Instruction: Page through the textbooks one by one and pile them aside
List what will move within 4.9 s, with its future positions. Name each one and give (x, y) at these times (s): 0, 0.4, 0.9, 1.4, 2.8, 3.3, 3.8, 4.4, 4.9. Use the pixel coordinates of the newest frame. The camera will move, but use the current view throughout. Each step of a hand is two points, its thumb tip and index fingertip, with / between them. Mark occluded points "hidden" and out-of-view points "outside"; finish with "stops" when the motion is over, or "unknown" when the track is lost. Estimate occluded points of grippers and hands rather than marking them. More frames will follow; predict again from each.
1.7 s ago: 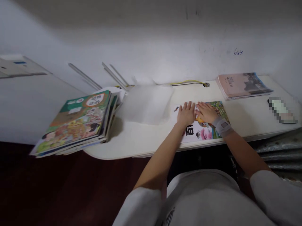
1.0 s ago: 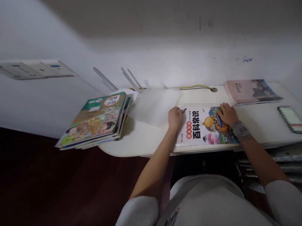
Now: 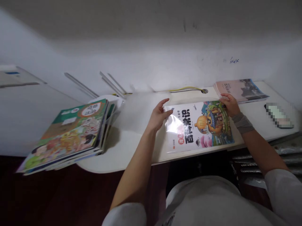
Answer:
white illustrated encyclopedia book: (199, 126) (201, 128) (201, 128) (201, 131) (221, 135) (232, 108) (239, 91) (242, 91) (242, 92)
right hand: (220, 99)/(219, 95) (219, 103)/(219, 105) (214, 104)/(220, 109) (202, 111)/(201, 111) (254, 136)/(252, 134) unknown

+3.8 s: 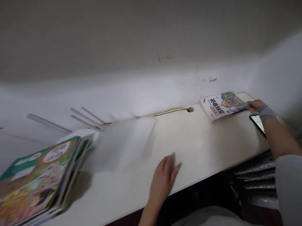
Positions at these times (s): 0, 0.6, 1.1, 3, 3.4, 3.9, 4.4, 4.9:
green illustrated textbook: (35, 179) (35, 179) (35, 179) (41, 182) (31, 155) (161, 155) (163, 156) (166, 155)
clear plastic book cover: (123, 144) (123, 144) (122, 147) (91, 203) stops
left hand: (177, 168)/(173, 156) (169, 163)/(170, 153) (141, 147)/(143, 151) (64, 184)/(60, 181) (3, 186)/outside (135, 170)/(137, 159) (142, 170)/(141, 163) (141, 173)/(138, 167)
right hand: (246, 97)/(247, 100) (220, 117)/(220, 110) (198, 140)/(196, 133) (183, 184)/(180, 166) (183, 183)/(179, 167) (190, 176)/(188, 162) (190, 176)/(188, 162) (185, 184)/(180, 169)

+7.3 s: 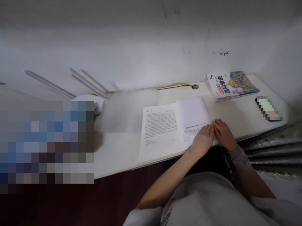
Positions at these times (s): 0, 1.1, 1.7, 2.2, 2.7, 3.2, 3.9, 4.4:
green illustrated textbook: (175, 129) (174, 128) (177, 128) (180, 128) (176, 128) (180, 127) (180, 127) (183, 126)
left hand: (211, 135)/(213, 127) (189, 139)/(187, 123) (149, 133)/(140, 125) (149, 133)/(150, 129) (149, 134)/(147, 131) stops
right hand: (215, 128)/(211, 123) (201, 136)/(199, 127) (199, 136)/(199, 124) (200, 137)/(201, 123) (186, 146)/(193, 126) (192, 142)/(198, 124) (192, 136)/(190, 124) (196, 134)/(195, 123)

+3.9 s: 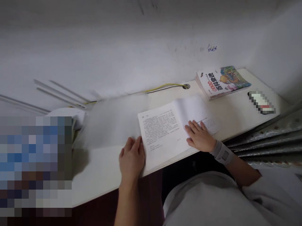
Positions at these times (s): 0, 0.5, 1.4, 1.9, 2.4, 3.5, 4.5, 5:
green illustrated textbook: (175, 131) (177, 130) (180, 130) (180, 128) (199, 119) (196, 119) (193, 121) (193, 121)
clear plastic book cover: (178, 130) (178, 130) (178, 130) (178, 130) (178, 130) (178, 130) (145, 136) (140, 138)
left hand: (141, 144)/(140, 138) (143, 144)/(141, 138) (142, 141)/(139, 134) (149, 129)/(150, 133) (193, 112)/(193, 110) (192, 128)/(185, 122) (161, 143)/(158, 137) (166, 143)/(158, 135)
right hand: (188, 140)/(185, 127) (192, 137)/(190, 125) (192, 138)/(189, 126) (190, 140)/(188, 127) (223, 109)/(206, 112) (208, 125)/(205, 112) (174, 142)/(171, 130) (165, 136)/(163, 125)

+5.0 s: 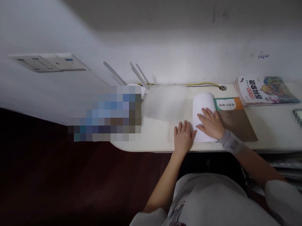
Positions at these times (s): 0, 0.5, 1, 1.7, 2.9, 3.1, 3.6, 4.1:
clear plastic book cover: (185, 117) (185, 117) (184, 117) (183, 118) (193, 119) (193, 118) (196, 118) (199, 119)
left hand: (195, 131)/(190, 122) (196, 131)/(188, 122) (194, 131)/(190, 124) (192, 131)/(190, 125) (192, 140)/(193, 141) (194, 140)/(194, 141) (203, 137)/(204, 129) (211, 138)/(214, 128)
right hand: (197, 124)/(197, 114) (199, 107)/(201, 98) (197, 103)/(197, 97) (204, 143)/(199, 137) (204, 142)/(199, 140) (204, 141)/(198, 138) (211, 115)/(206, 109) (205, 106)/(206, 96)

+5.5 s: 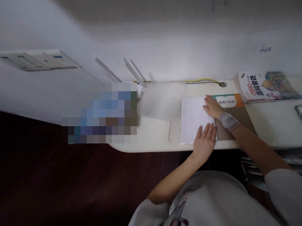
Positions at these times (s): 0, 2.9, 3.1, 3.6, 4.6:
green illustrated textbook: (217, 119) (228, 116) (231, 117) (225, 125) (223, 125)
clear plastic book cover: (198, 120) (230, 115) (233, 116) (225, 122) (224, 123)
left hand: (212, 138)/(216, 128) (230, 99)/(222, 91) (216, 100)/(209, 100) (203, 110)/(197, 117) (200, 110)/(201, 115)

